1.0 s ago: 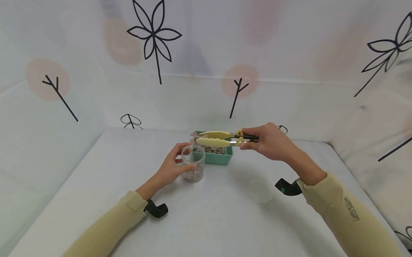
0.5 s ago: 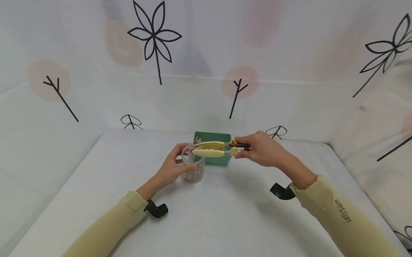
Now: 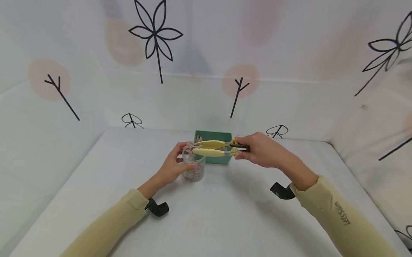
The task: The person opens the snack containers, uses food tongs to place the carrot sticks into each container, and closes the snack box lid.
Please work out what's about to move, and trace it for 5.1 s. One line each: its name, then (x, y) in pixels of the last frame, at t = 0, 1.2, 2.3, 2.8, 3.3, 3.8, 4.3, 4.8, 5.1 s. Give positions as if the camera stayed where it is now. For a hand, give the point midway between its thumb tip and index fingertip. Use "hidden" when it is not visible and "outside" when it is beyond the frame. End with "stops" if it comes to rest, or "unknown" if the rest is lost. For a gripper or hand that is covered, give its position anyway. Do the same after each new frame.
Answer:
yellow-tipped food tongs: (230, 148) (239, 142) (237, 144) (241, 143) (242, 140) (240, 132) (231, 144) stops
bunch of brownish strips: hidden hidden hidden (209, 146) (207, 137) (202, 128) (190, 142) (193, 151) hidden
right hand: (240, 150) (245, 141) (241, 149) (246, 145) (249, 142) (248, 136) (241, 146) stops

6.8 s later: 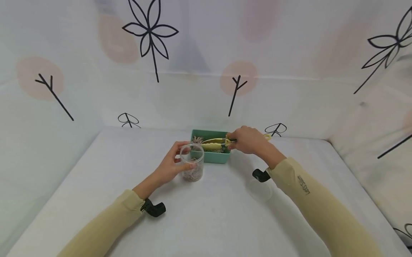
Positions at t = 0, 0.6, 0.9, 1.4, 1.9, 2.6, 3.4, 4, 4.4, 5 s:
yellow-tipped food tongs: (232, 142) (238, 139) (239, 135) (242, 128) (234, 132) (232, 143) (238, 136) (236, 137) (234, 138) (233, 141)
bunch of brownish strips: hidden (206, 144) (205, 138) (205, 130) (192, 136) (190, 152) hidden hidden hidden hidden
right hand: (234, 146) (241, 140) (245, 136) (247, 131) (243, 134) (238, 146) (245, 137) (239, 139) (237, 140) (238, 142)

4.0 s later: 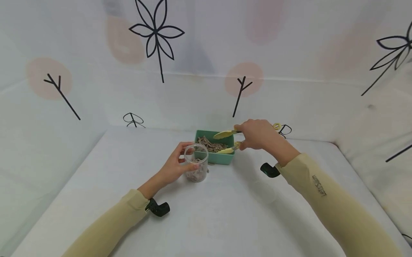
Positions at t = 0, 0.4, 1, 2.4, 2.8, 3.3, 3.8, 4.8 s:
yellow-tipped food tongs: (241, 138) (239, 139) (237, 142) (233, 137) (231, 146) (233, 146) (235, 142) (235, 141)
bunch of brownish strips: hidden hidden (210, 149) (190, 136) (189, 147) (192, 151) hidden hidden
right hand: (243, 140) (242, 141) (242, 143) (240, 138) (238, 147) (240, 145) (243, 143) (238, 141)

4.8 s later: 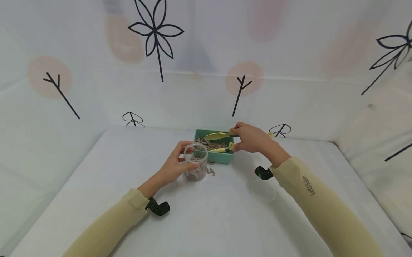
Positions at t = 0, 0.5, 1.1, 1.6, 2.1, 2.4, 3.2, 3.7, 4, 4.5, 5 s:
yellow-tipped food tongs: (234, 141) (233, 140) (240, 136) (236, 138) (235, 140) (236, 141) (244, 136) (246, 132) (247, 131) (247, 126) (236, 134)
bunch of brownish strips: hidden hidden hidden hidden hidden (208, 147) (213, 138) (212, 133) (213, 133) (208, 128) (195, 145)
right hand: (238, 140) (236, 143) (246, 139) (241, 138) (238, 140) (239, 141) (251, 135) (254, 131) (254, 132) (254, 126) (242, 134)

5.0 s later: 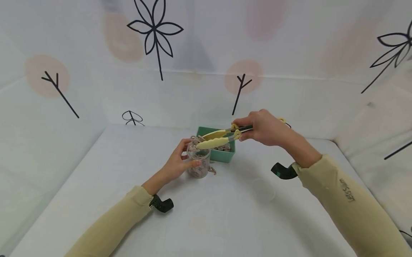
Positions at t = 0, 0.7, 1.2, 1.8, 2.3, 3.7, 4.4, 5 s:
yellow-tipped food tongs: (236, 133) (230, 130) (218, 132) (215, 132) (239, 125) (232, 138) (233, 138) (242, 130)
bunch of brownish strips: (195, 144) (195, 147) (197, 152) (198, 155) (198, 155) hidden hidden hidden
bunch of brownish strips: hidden hidden hidden hidden hidden hidden (208, 144) (209, 134)
right hand: (243, 133) (237, 133) (224, 134) (221, 136) (245, 127) (233, 138) (238, 138) (246, 130)

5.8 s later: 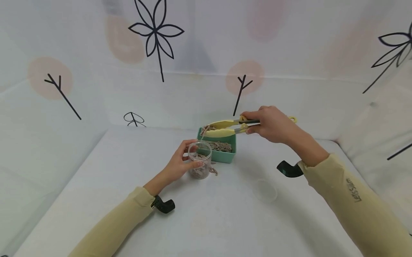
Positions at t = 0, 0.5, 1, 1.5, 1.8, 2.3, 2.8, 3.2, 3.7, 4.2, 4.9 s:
yellow-tipped food tongs: (243, 125) (232, 138) (230, 137) (240, 130) (248, 129) (241, 138) (235, 140) (236, 137) (241, 128) (241, 137) (243, 136)
bunch of brownish strips: (206, 131) (195, 150) (196, 151) (199, 155) (199, 155) (199, 155) hidden hidden hidden hidden hidden
bunch of brownish strips: hidden hidden hidden hidden hidden hidden (207, 142) (205, 138) (206, 128) (199, 139) (200, 153)
right hand: (250, 127) (238, 139) (235, 138) (246, 131) (253, 128) (245, 140) (237, 139) (240, 135) (247, 127) (249, 137) (251, 136)

